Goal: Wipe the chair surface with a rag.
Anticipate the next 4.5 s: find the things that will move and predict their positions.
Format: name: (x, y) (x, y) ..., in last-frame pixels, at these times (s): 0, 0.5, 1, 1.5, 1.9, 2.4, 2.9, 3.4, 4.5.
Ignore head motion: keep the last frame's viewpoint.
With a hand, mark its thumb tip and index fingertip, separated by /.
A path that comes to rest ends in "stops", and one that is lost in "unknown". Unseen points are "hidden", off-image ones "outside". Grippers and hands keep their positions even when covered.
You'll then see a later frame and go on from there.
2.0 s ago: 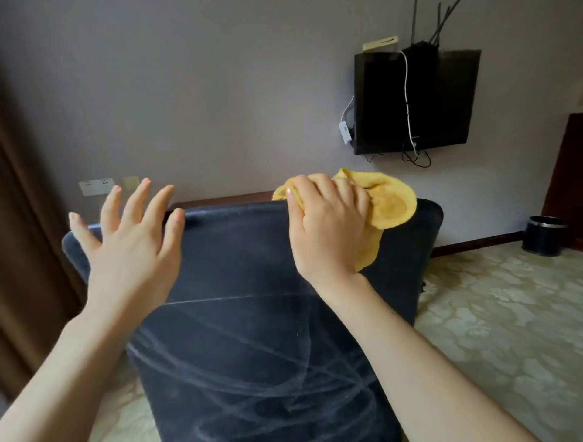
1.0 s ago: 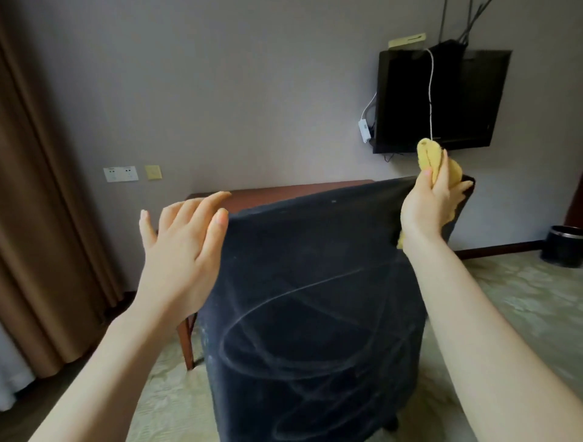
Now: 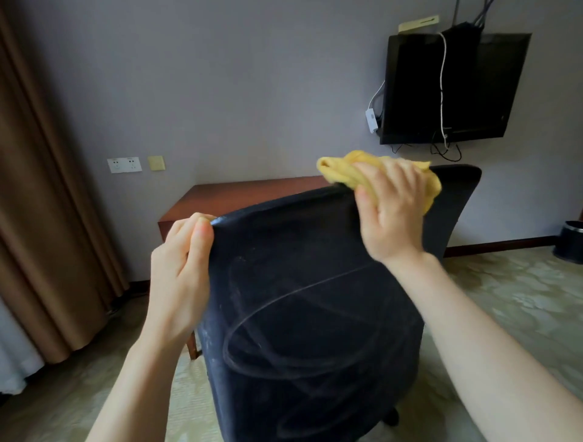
yellow rag: (373, 175) (391, 168) (209, 214) (184, 219) (228, 225) (165, 222) (213, 321) (285, 209) (279, 247)
black office swivel chair: (319, 305) (310, 311) (294, 320) (300, 318) (289, 326) (286, 315) (290, 307) (302, 316) (280, 333)
left hand: (200, 220)/(226, 239) (193, 216)/(226, 233) (102, 268)/(173, 250) (100, 289)/(161, 273) (107, 293)/(166, 281) (104, 297)/(168, 284) (109, 296)/(157, 285) (140, 287)/(171, 273) (126, 292)/(174, 282)
right hand: (359, 178)/(354, 158) (390, 165)/(380, 167) (164, 248)/(128, 231) (174, 265)/(132, 252) (231, 256)/(184, 249) (147, 260)/(156, 254) (221, 324)/(194, 330) (266, 221)/(239, 223) (252, 261)/(238, 257)

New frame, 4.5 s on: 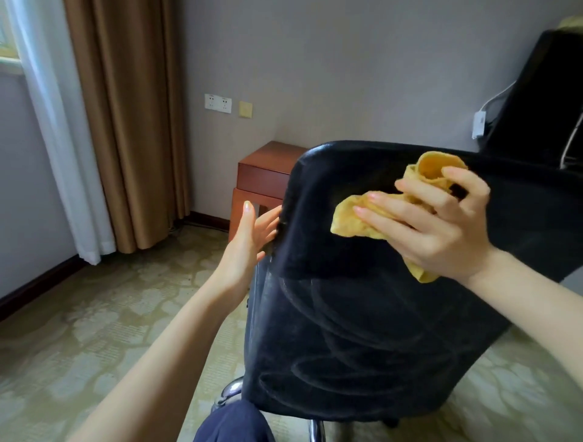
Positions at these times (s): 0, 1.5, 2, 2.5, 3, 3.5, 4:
yellow rag: (405, 205) (467, 216) (386, 183) (368, 268) (434, 180) (373, 221) (443, 269)
black office swivel chair: (387, 283) (423, 274) (423, 274) (403, 269) (403, 259) (398, 246) (410, 261)
left hand: (252, 200)/(288, 207) (297, 222)/(274, 209) (271, 188)/(241, 175) (343, 145)/(368, 109) (346, 140)/(365, 114) (330, 167)/(354, 115) (333, 147)/(347, 112)
right hand: (368, 211)/(361, 201) (440, 207)/(430, 203) (370, 167)/(358, 153) (368, 268)/(354, 276) (411, 164)/(400, 154) (356, 210)/(349, 201) (428, 269)/(409, 267)

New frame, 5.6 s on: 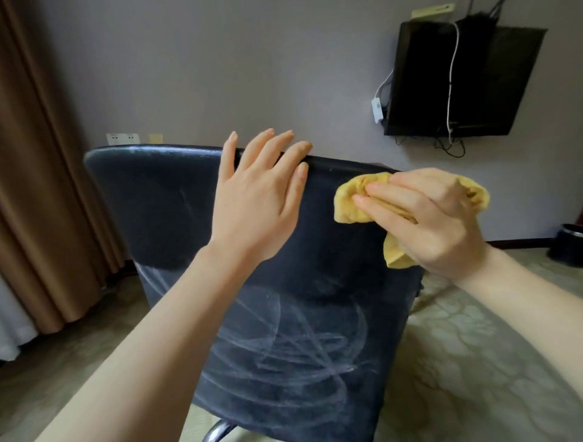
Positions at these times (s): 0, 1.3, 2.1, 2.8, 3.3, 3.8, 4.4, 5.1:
yellow rag: (401, 205) (439, 217) (343, 307) (427, 193) (407, 230) (406, 334) (419, 253) (421, 304)
black office swivel chair: (278, 283) (283, 286) (277, 287) (266, 287) (260, 288) (265, 288) (271, 283) (266, 295)
left hand: (298, 159)/(303, 141) (296, 165)/(299, 153) (277, 163)/(284, 157) (270, 161)/(281, 157) (253, 160)/(264, 156) (266, 162)/(268, 156) (342, 238)/(356, 180) (333, 242)/(356, 180)
right hand: (373, 193)/(362, 184) (412, 207)/(402, 198) (332, 314)/(327, 322) (400, 181)/(388, 169) (397, 215)/(389, 203) (391, 322)/(378, 314) (430, 242)/(433, 219) (426, 286)/(437, 265)

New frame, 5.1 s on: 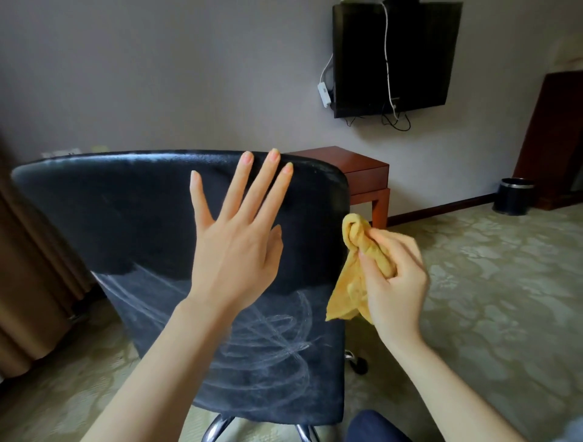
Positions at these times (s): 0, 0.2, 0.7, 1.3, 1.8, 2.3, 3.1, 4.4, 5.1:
yellow rag: (357, 264) (323, 201) (304, 183) (298, 174) (155, 170) (165, 170) (142, 230) (181, 246) (183, 318)
black office swivel chair: (219, 283) (214, 284) (222, 273) (226, 278) (227, 266) (227, 266) (249, 256) (259, 259) (237, 257)
left hand: (271, 223)/(279, 162) (249, 226)/(237, 162) (230, 199)/(201, 138) (222, 219)/(187, 159) (105, 250)/(42, 211) (125, 250)/(71, 207) (161, 353)/(155, 307) (164, 375)/(148, 329) (157, 385)/(148, 327)
right hand: (361, 248)/(364, 228) (330, 177)/(333, 149) (314, 152)/(313, 135) (268, 136)/(263, 134) (61, 132)/(55, 134) (114, 143)/(121, 162) (117, 227)/(83, 222) (156, 240)/(127, 241) (160, 341)/(140, 339)

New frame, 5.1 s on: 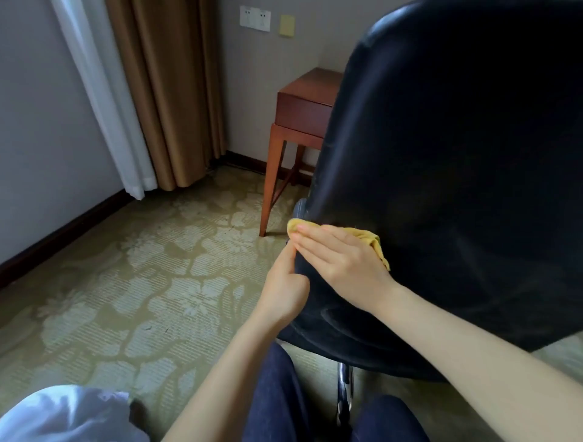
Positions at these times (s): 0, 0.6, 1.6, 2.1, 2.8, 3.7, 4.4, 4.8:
yellow rag: (346, 239) (437, 290) (399, 348) (456, 364) (512, 315) (473, 347) (440, 364) (472, 352)
black office swivel chair: (437, 210) (485, 230) stops
left hand: (296, 285)/(307, 226) (453, 326)/(455, 294) (383, 326)/(394, 333) (448, 368)/(431, 310) (425, 335)/(417, 306) (456, 326)/(454, 276) (437, 333)/(424, 286) (453, 315)/(450, 282)
right hand: (315, 247)/(299, 233) (444, 271)/(421, 237) (410, 338)/(402, 330) (461, 330)/(469, 307) (517, 296)/(539, 274) (496, 320)/(484, 293) (469, 383)/(438, 323) (491, 327)/(476, 313)

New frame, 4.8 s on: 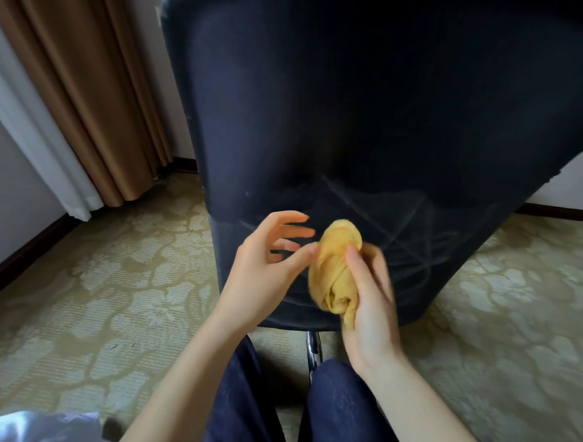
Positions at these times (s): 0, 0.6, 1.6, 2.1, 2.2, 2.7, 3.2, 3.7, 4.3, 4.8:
yellow rag: (335, 272) (302, 190) (222, 109) (254, 214) (271, 223) (329, 113) (315, 218) (414, 194) (342, 207) (413, 250)
black office swivel chair: (351, 169) (345, 160) (333, 149) (315, 161) (317, 161) (334, 154) (340, 159) stops
left hand: (318, 245)/(312, 218) (257, 239)/(218, 187) (229, 235)/(188, 181) (220, 231)/(194, 184) (233, 233)/(205, 184) (286, 230)/(239, 189) (274, 213)/(240, 181) (267, 212)/(238, 182) (299, 224)/(262, 171) (288, 230)/(255, 173)
right hand: (344, 246)/(338, 240) (288, 195)/(276, 193) (205, 113)/(200, 127) (243, 223)/(242, 231) (263, 232)/(261, 239) (322, 113)/(299, 118) (302, 224)/(297, 225) (400, 200)/(384, 198) (330, 209)/(322, 204) (403, 257)/(388, 252)

